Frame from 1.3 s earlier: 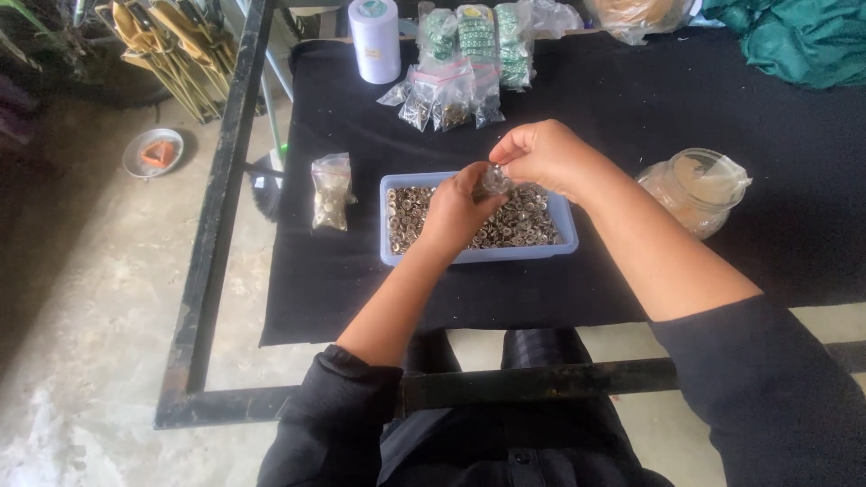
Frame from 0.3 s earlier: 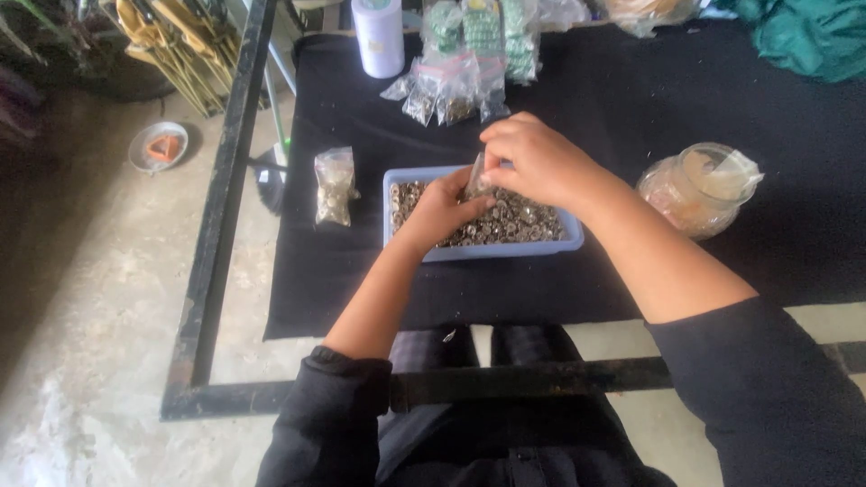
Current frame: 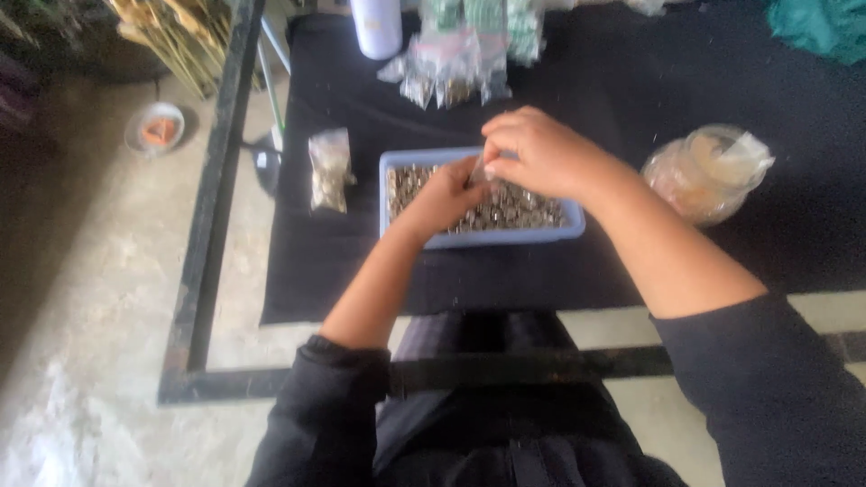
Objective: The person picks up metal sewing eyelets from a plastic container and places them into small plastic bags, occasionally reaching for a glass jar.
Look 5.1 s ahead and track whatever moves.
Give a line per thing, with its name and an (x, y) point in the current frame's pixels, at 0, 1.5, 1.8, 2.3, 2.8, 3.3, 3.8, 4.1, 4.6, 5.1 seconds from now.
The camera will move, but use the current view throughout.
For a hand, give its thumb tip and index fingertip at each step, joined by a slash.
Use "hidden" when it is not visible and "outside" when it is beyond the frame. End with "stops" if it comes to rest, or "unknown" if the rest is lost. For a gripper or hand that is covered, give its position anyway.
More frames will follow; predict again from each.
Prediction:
small clear zip bag: (479, 173) (412, 203) (328, 192) (341, 188) stops
small clear zip bag: (743, 160) (743, 160) (743, 160) (761, 141) (593, 179) (492, 202) (477, 255) (464, 289) (445, 212) (453, 173)
left hand: (492, 194)/(495, 172) (427, 200)/(436, 191) (337, 191)/(337, 191) (415, 134)/(411, 91) (595, 195)/(578, 139) (513, 205)/(491, 203) (492, 271)/(489, 246) (476, 304)/(496, 297) (469, 249)/(468, 228) (481, 207)/(471, 163)
right hand: (490, 166)/(498, 167) (445, 177)/(432, 170) (718, 97)/(707, 98) (799, 119)/(786, 133) (596, 168)/(588, 170) (512, 200)/(510, 195) (487, 261)/(486, 268) (475, 309)/(445, 276) (489, 212)/(463, 207) (498, 171)/(492, 170)

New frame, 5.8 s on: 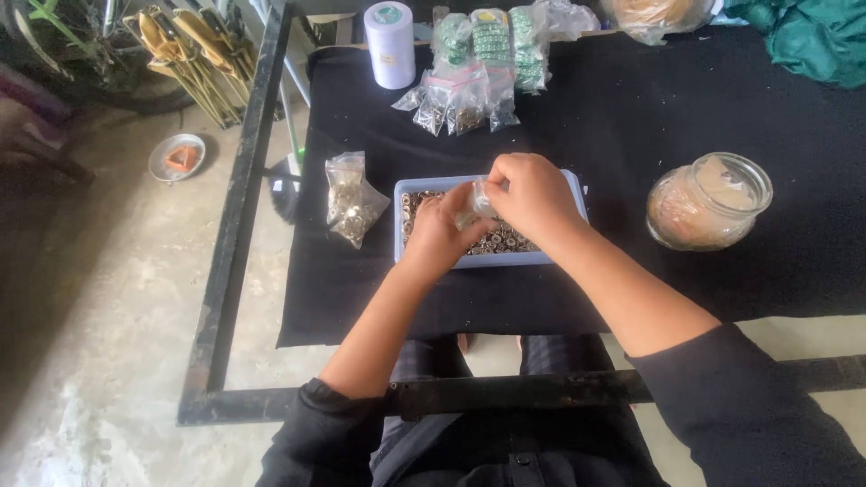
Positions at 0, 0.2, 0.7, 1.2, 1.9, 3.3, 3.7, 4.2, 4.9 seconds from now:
small clear zip bag: (476, 203) (477, 204) (474, 200) (480, 231) (488, 254) (409, 247) (463, 167) (460, 185) (481, 191)
handful of metal eyelets: hidden hidden hidden hidden hidden hidden (542, 201) (520, 188) (503, 179)
left hand: (497, 229)/(474, 188) (496, 226)/(477, 189) (491, 225)/(485, 192) (502, 260)/(510, 211) (488, 277)/(505, 242) (425, 245)/(424, 218) (487, 173)/(475, 143) (491, 198)/(467, 169) (504, 208)/(479, 173)
right hand: (490, 185)/(495, 189) (493, 191)/(495, 193) (499, 191)/(481, 189) (496, 239)/(483, 236) (507, 226)/(492, 221) (538, 215)/(525, 204) (541, 199)/(543, 186) (526, 186)/(515, 173) (506, 182)/(493, 163)

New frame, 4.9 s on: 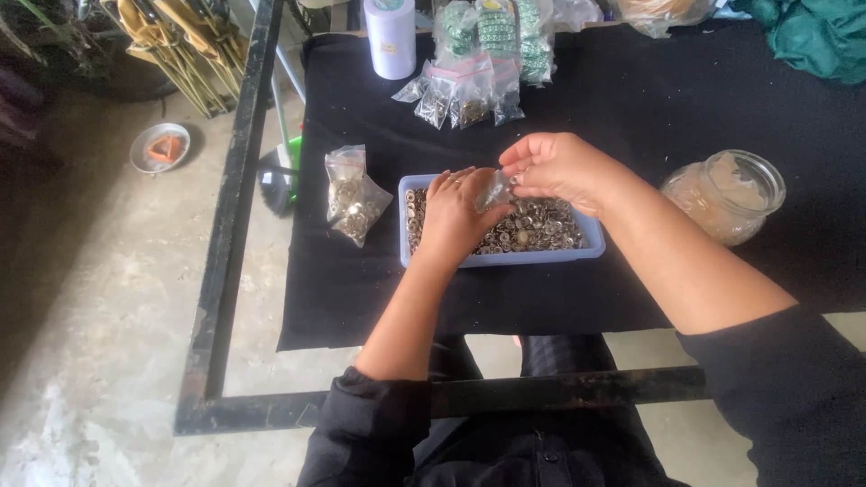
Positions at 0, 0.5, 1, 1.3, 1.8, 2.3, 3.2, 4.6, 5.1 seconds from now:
small clear zip bag: (492, 192) (491, 186) (457, 170) (466, 177) (486, 189) (492, 188) (487, 185) (495, 189) (493, 188)
handful of metal eyelets: hidden hidden hidden hidden (546, 184) (509, 169) hidden hidden hidden
left hand: (514, 209)/(489, 172) (512, 207)/(485, 175) (483, 182)/(457, 157) (496, 192)/(468, 161) (510, 205)/(484, 173) stops
right hand: (517, 183)/(503, 162) (512, 182)/(481, 151) (506, 240)/(485, 197) (522, 215)/(512, 206) (540, 173)/(531, 166) (516, 175)/(497, 156) (538, 187)/(519, 179) (510, 171)/(500, 157) (514, 172)/(492, 150)

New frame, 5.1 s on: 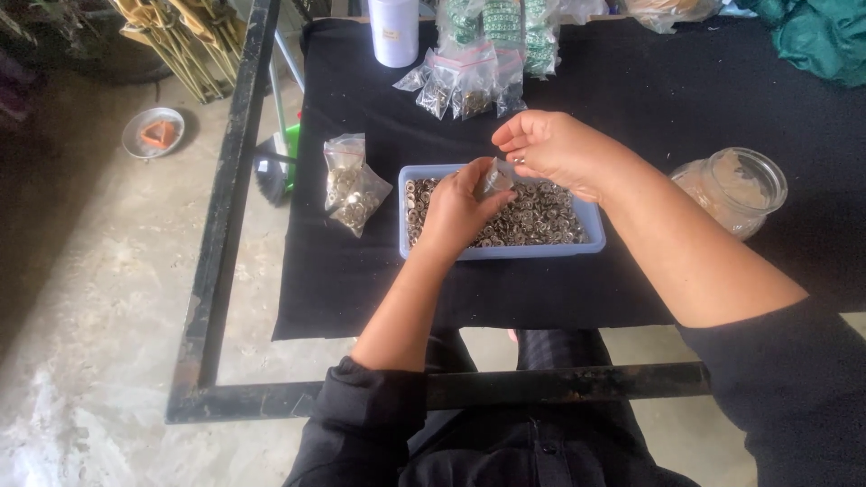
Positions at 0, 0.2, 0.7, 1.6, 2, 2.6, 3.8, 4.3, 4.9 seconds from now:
small clear zip bag: (495, 179) (494, 179) (488, 179) (482, 160) (494, 170) (495, 179) (491, 178) (480, 218) (366, 195)
left hand: (513, 200)/(489, 165) (512, 199)/(490, 164) (511, 195)/(500, 165) (500, 185)/(503, 170) (507, 189)/(500, 164) (510, 196)/(503, 170) (506, 186)/(513, 178) (484, 205)/(488, 195) (353, 175)/(356, 178)
right hand: (518, 162)/(496, 139) (519, 162)/(491, 140) (527, 172)/(502, 167) (540, 230)/(529, 207) (541, 228)/(522, 212) (548, 170)/(543, 166) (516, 163)/(509, 151) (494, 196)/(498, 202) (549, 216)/(540, 208)

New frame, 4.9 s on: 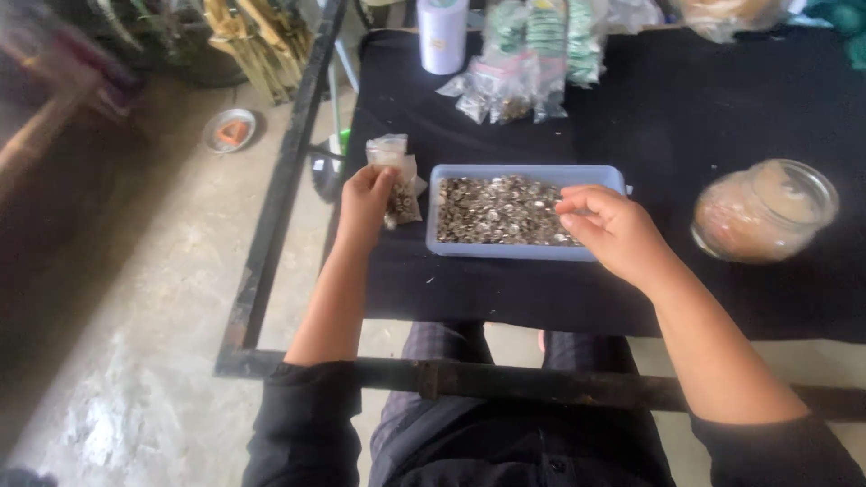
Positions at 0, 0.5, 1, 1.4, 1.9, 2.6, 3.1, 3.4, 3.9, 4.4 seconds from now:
small clear zip bag: hidden hidden (847, 161) (614, 225) (559, 272) (546, 332) (536, 376) (465, 293) (470, 167) (511, 179)
left hand: (389, 171)/(392, 174) (393, 171)/(383, 152) (523, 203)/(532, 179) (592, 229)/(611, 207) (566, 285)/(556, 274) (553, 407)/(579, 348) (551, 422)/(558, 400) (483, 292)/(495, 263) (486, 160)/(475, 142) (536, 198)/(517, 163)
right hand: (567, 217)/(560, 209) (806, 174)/(807, 184) outside (649, 255)/(643, 253) (576, 288)/(572, 277) (566, 380)/(544, 364) (561, 431)/(558, 412) (535, 213)/(521, 207) (548, 213)/(536, 205) (562, 214)/(556, 202)

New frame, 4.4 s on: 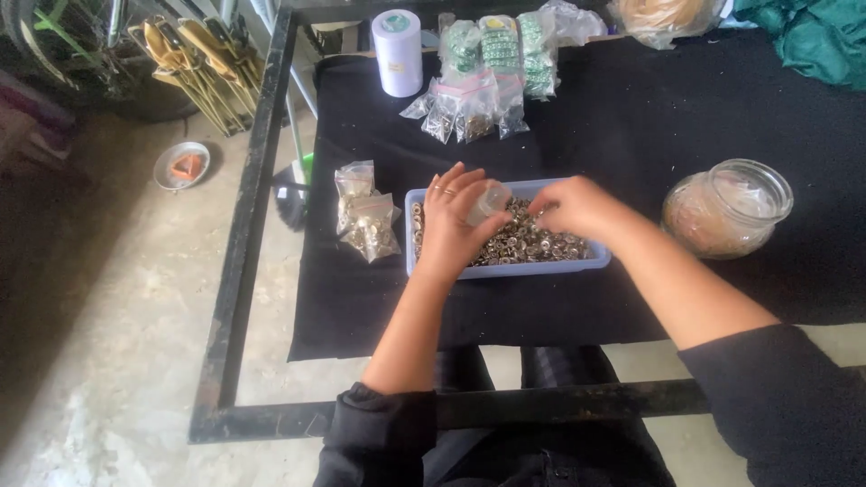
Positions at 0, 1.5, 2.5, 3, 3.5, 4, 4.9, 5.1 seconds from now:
small clear zip bag: (489, 202) (488, 196) (503, 204) (498, 201) (497, 203) (450, 191) (502, 204) (500, 205)
left hand: (516, 218)/(493, 185) (513, 210)/(486, 189) (515, 223)/(495, 197) (515, 221)/(491, 194) (514, 220)/(489, 193) (443, 174)/(458, 167) (520, 229)/(499, 202) (522, 228)/(499, 203)
right hand: (540, 228)/(533, 217) (531, 194)/(516, 177) (533, 197)/(530, 183) (518, 198)/(503, 179) (514, 193)/(493, 180) (530, 246)/(513, 230) (519, 198)/(507, 185) (518, 197)/(503, 182)

